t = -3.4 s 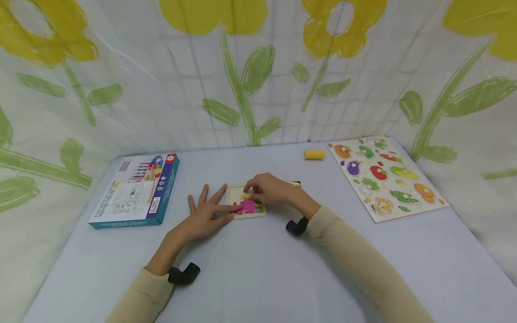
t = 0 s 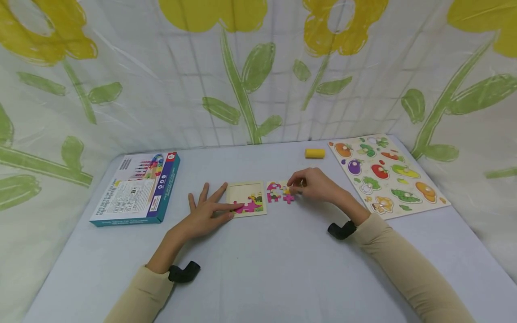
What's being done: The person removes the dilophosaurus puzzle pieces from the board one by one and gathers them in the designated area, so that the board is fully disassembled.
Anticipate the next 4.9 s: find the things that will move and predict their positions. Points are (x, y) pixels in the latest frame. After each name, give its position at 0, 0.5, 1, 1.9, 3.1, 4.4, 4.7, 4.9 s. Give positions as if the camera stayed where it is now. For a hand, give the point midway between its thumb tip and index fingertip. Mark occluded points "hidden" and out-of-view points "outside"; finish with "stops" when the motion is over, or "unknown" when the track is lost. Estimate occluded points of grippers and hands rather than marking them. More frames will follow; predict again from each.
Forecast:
right hand: (286, 190) (284, 190) (284, 191) (279, 189) (252, 198) (252, 194) stops

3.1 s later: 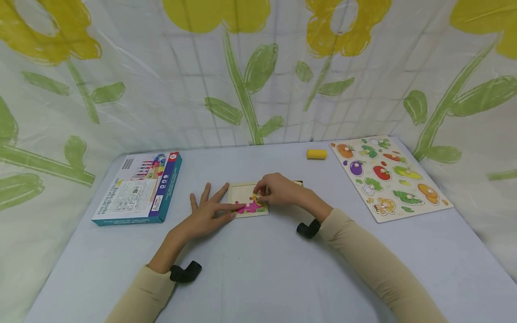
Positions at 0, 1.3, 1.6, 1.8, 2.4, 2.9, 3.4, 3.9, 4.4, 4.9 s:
green and orange jigsaw piece: (258, 199) (258, 199) (258, 199) (258, 198) (258, 199) (258, 199) (259, 196) (278, 193) (297, 193) (302, 195)
right hand: (253, 199) (254, 194) (254, 193) (254, 193) (255, 193) (255, 193) (257, 191) (275, 190) (296, 190) (301, 191)

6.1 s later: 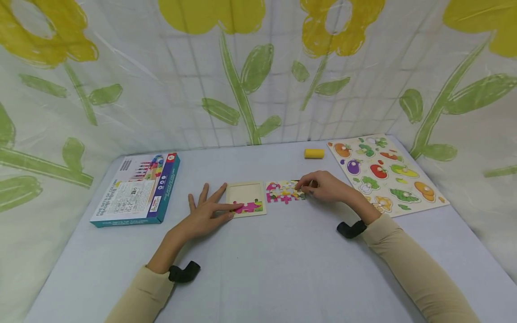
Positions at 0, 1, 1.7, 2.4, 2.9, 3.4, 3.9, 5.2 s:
right hand: (297, 190) (296, 192) (299, 196) (300, 197) (298, 195) (274, 196) (238, 206) (234, 205)

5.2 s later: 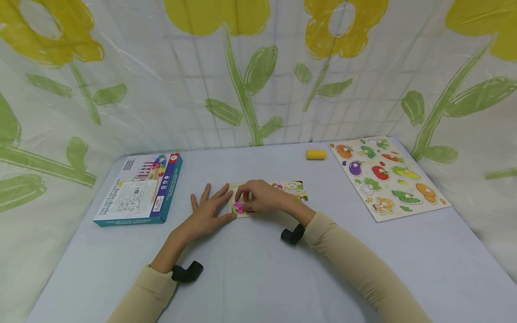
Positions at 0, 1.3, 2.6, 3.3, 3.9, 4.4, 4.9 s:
pink corner jigsaw piece with green edge: (240, 208) (242, 204) (278, 211) stops
right hand: (236, 205) (237, 198) (273, 206) (272, 207) (274, 215) stops

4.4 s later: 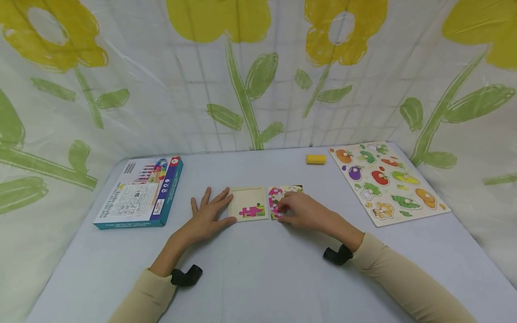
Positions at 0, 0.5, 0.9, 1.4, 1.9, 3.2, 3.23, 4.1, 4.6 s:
mostly pink jigsaw piece: (250, 212) (250, 212) (250, 212) (249, 212) (249, 213) (275, 208) (277, 208) (291, 213) (289, 213)
right hand: (274, 218) (273, 217) (258, 211) (250, 212) (249, 212) (276, 208) (278, 208) (292, 210) (289, 210)

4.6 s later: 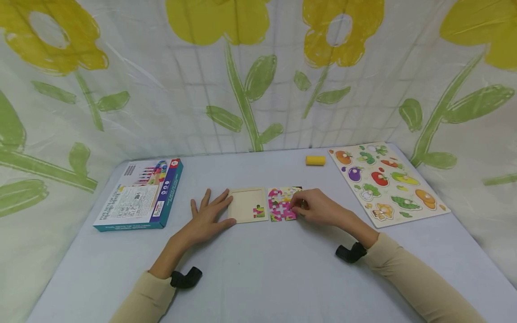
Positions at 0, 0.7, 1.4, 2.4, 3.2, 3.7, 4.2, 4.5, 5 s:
green corner jigsaw piece with pink tabs: (259, 212) (259, 212) (259, 212) (259, 212) (259, 212) (259, 212) (277, 212) (294, 210) (306, 215)
right hand: (289, 211) (287, 211) (259, 208) (255, 207) (256, 209) (256, 209) (270, 206) (290, 207) (304, 211)

